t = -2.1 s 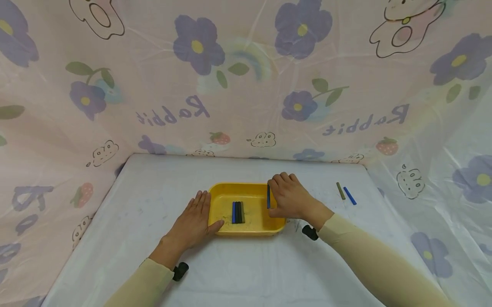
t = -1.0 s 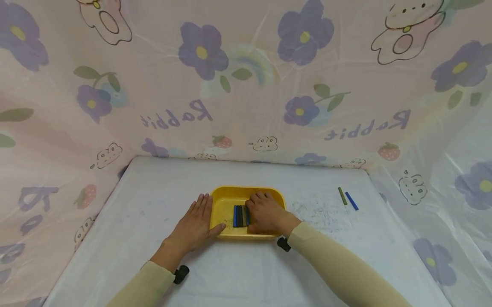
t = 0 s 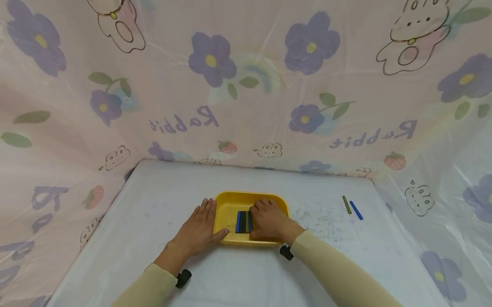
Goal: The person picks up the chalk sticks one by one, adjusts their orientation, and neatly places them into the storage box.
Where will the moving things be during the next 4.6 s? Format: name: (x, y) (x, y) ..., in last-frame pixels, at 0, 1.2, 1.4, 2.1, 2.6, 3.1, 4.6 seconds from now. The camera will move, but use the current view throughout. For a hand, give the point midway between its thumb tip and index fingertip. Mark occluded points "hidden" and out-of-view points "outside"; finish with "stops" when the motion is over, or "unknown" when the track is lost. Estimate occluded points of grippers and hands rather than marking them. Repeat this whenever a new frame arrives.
olive green chalk stick: (347, 205) (347, 205) (347, 205) (347, 205) (346, 202) (347, 201) (299, 199)
right hand: (253, 226) (338, 198) (347, 201) (354, 205) (350, 205) (350, 204) (302, 203)

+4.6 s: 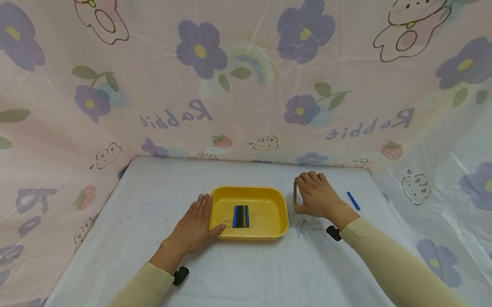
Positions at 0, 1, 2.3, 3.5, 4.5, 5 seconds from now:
olive green chalk stick: (295, 193) (258, 212) (251, 216) stops
right hand: (299, 196) (260, 215) (252, 220) (251, 220) (312, 188) (360, 199)

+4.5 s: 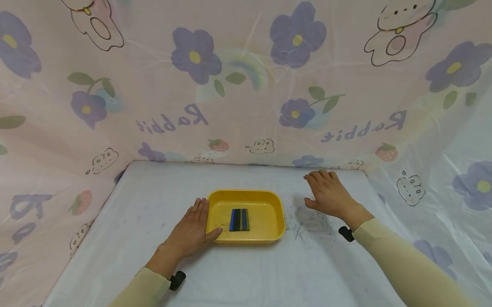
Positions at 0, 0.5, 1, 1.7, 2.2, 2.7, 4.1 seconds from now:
blue chalk stick: (349, 203) (349, 203) (349, 203) (350, 202) (331, 199) (301, 197) hidden
right hand: (308, 190) (356, 200) (357, 203) (353, 204) (335, 200) (305, 199) unknown

